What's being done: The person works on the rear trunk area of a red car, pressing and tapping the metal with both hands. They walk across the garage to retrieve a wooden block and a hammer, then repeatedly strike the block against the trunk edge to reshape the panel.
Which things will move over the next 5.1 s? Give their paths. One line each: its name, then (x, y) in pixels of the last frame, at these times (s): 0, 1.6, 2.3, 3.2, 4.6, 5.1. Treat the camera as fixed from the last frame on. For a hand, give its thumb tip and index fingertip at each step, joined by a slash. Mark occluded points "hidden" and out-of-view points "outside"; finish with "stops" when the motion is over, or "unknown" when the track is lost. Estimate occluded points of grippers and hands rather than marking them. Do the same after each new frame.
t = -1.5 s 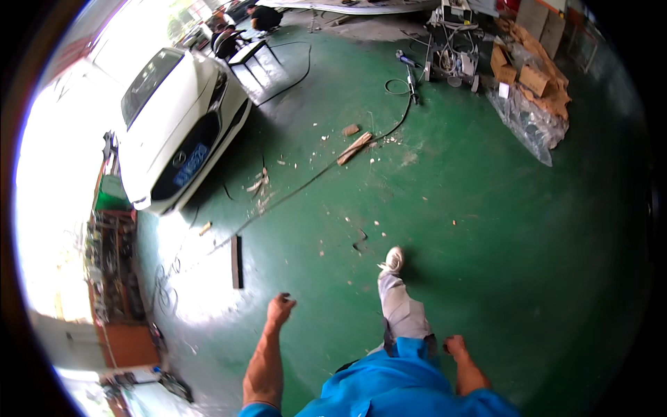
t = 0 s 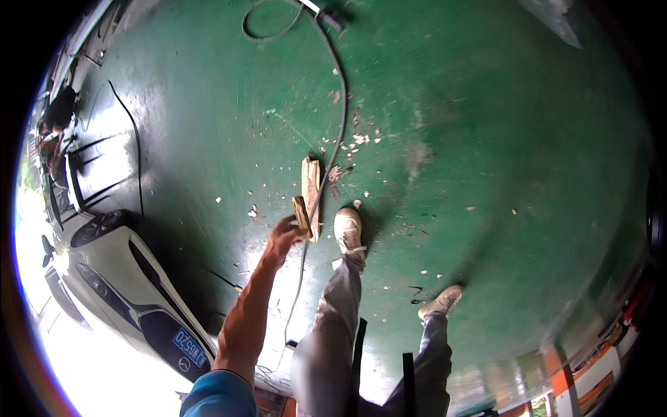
wooden block: (301, 214) (615, 346) (633, 321) (640, 288) hidden hidden
left hand: (301, 230)/(297, 216) (614, 350)/(613, 347) (632, 322)/(632, 319) (638, 285)/(638, 281) (641, 286)/(641, 283) unknown
right hand: (437, 361)/(437, 361) (610, 353)/(610, 344) (620, 328)/(619, 326) (618, 330)/(617, 329) (632, 312)/(631, 311) (630, 309)/(630, 310)

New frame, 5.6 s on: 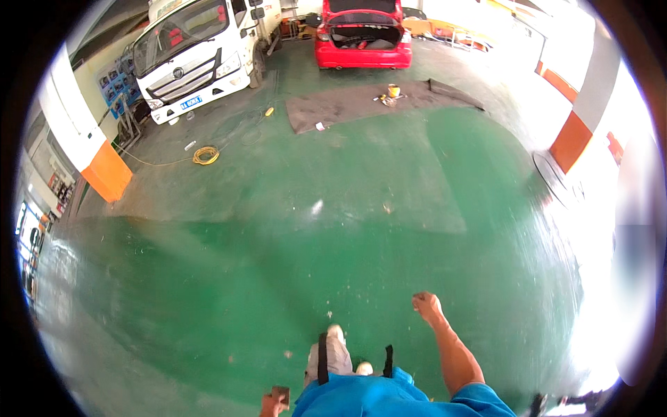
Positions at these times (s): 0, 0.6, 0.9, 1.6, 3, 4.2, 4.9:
wooden block: (279, 397) (304, 169) (337, 122) hidden (329, 73) hidden (337, 54)
short steel sledgehammer: (398, 98) (398, 98) (398, 98) (398, 98) (398, 98) (403, 82) (376, 71)
left hand: (285, 393)/(283, 396) (304, 167)/(301, 170) (337, 116)/(335, 121) (337, 75)/(334, 75) (330, 72)/(329, 75) (340, 75)/(338, 79) (338, 54)/(335, 53)
right hand: (413, 303)/(413, 303) (346, 168)/(345, 173) (343, 117)/(341, 124) (355, 79)/(356, 84) (390, 90)/(392, 92) (400, 83)/(400, 84) (375, 71)/(376, 71)

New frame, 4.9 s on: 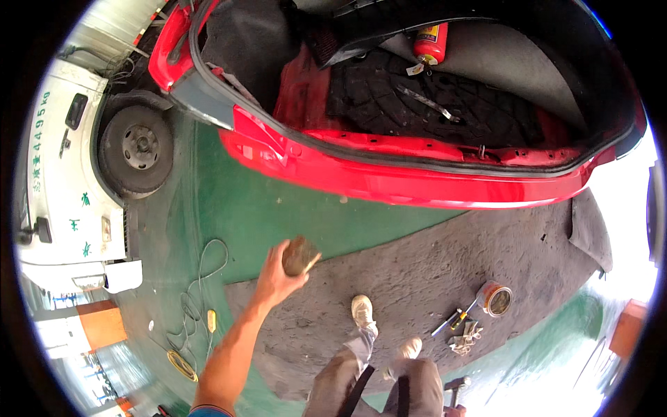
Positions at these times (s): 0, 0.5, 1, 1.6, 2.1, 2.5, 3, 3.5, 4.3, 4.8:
wooden block: (299, 256) (348, 144) (370, 141) (340, 113) (378, 140) (378, 140) (376, 140) (374, 135) (371, 137) (375, 142)
short steel sledgehammer: (455, 394) (440, 342) (468, 229) (395, 232) (393, 208) (393, 117) (383, 144) (387, 142) (402, 181) (379, 163)
left hand: (305, 276)/(287, 242) (341, 166)/(345, 122) (359, 161)/(367, 121) (328, 102)/(344, 119) (364, 157)/(380, 121) (364, 158)/(371, 122) (365, 164)/(370, 126) (361, 155)/(365, 121) (359, 154)/(363, 119) (360, 160)/(368, 124)
right hand: (447, 406)/(448, 410) (432, 365)/(437, 368) (447, 273)/(457, 272) (373, 264)/(384, 262) (372, 243)/(381, 248) (396, 166)/(402, 181) (383, 184)/(388, 196) (381, 179)/(384, 195) (397, 211)/(392, 233) (372, 196)/(394, 192)

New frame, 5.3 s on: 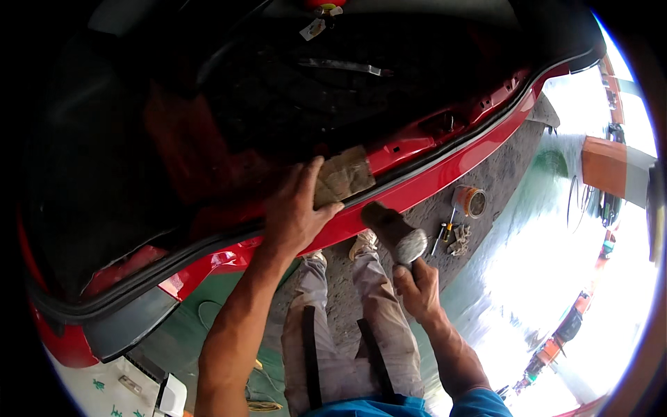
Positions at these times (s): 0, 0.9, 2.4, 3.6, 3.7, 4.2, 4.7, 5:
wooden block: (343, 176) (342, 157) (296, 187) (210, 143) (207, 146) (288, 149) (346, 147) (332, 135)
short steel sledgehammer: (399, 246) (445, 229) (387, 228) (402, 281) (415, 283) (423, 261) (452, 231) (457, 225)
left hand: (335, 205)/(319, 157) (342, 184)/(317, 143) (287, 210)/(276, 164) (225, 163)/(207, 150) (214, 158)/(206, 148) (296, 169)/(264, 145) (355, 173)/(325, 137) (341, 152)/(306, 128)
right hand: (393, 267)/(394, 263) (431, 246)/(425, 252) (376, 254)/(382, 252) (380, 299)/(388, 285) (398, 305)/(404, 300) (410, 284)/(416, 283) (442, 251)/(443, 238) (445, 247)/(447, 240)

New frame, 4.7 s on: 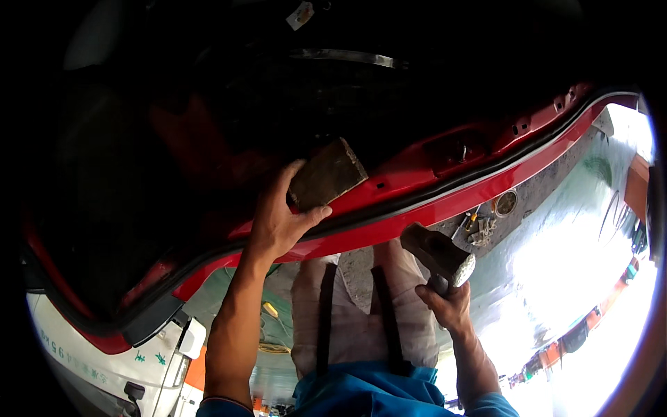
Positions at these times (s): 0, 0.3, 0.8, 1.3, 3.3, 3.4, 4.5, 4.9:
wooden block: (327, 176) (315, 159) (357, 171) (352, 183) (352, 177) (354, 176) (224, 199) (261, 212)
short steel sledgehammer: (438, 271) (446, 265) (474, 174) (392, 171) (367, 147) (374, 134) (376, 162) (309, 172)
left hand: (331, 210)/(307, 161) (319, 185)/(291, 146) (355, 194)/(338, 151) (356, 203)/(340, 157) (352, 205)/(330, 156) (353, 206)/(332, 156) (231, 208)/(211, 193) (270, 228)/(238, 205)
right hand: (419, 290)/(427, 276) (424, 286)/(431, 278) (458, 216)/(470, 190) (410, 207)/(418, 176) (385, 202)/(391, 175) (392, 198)/(398, 170) (374, 211)/(384, 204) (325, 214)/(328, 194)

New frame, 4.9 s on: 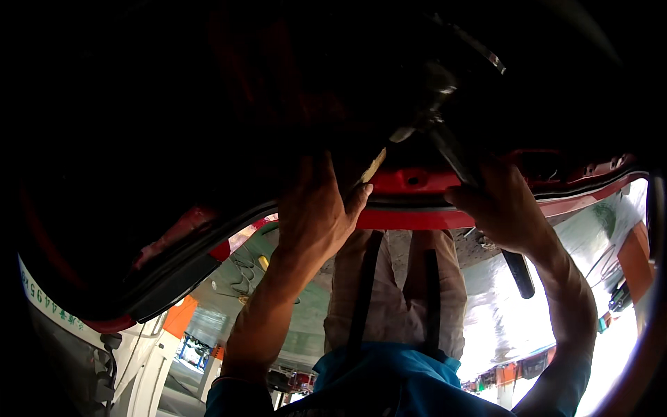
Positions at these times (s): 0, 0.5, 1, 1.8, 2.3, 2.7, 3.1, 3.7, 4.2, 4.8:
wooden block: (356, 167) (351, 173) (353, 171) (336, 173) (332, 176) (301, 151) (341, 176) (288, 140) (357, 133) (470, 169)
short steel sledgehammer: (446, 144) (404, 153) (391, 143) (567, 101) (414, 115) (482, 117) (563, 110) (567, 115) (558, 175) (567, 139)
left hand: (367, 188)/(323, 151) (364, 191)/(322, 157) (362, 192)/(318, 158) (348, 194)/(307, 167) (344, 192)/(296, 164) (322, 165)/(283, 150) (356, 196)/(307, 166) (314, 153)/(263, 140) (382, 149)/(328, 118) (482, 194)/(439, 152)
right hand: (454, 193)/(458, 173) (417, 176)/(425, 161) (406, 153)/(410, 146) (472, 88)/(457, 51) (439, 157)/(439, 131) (474, 152)/(481, 146) (496, 107)/(494, 95) (543, 152)/(546, 145) (538, 208)/(543, 205) (559, 180)/(558, 168)

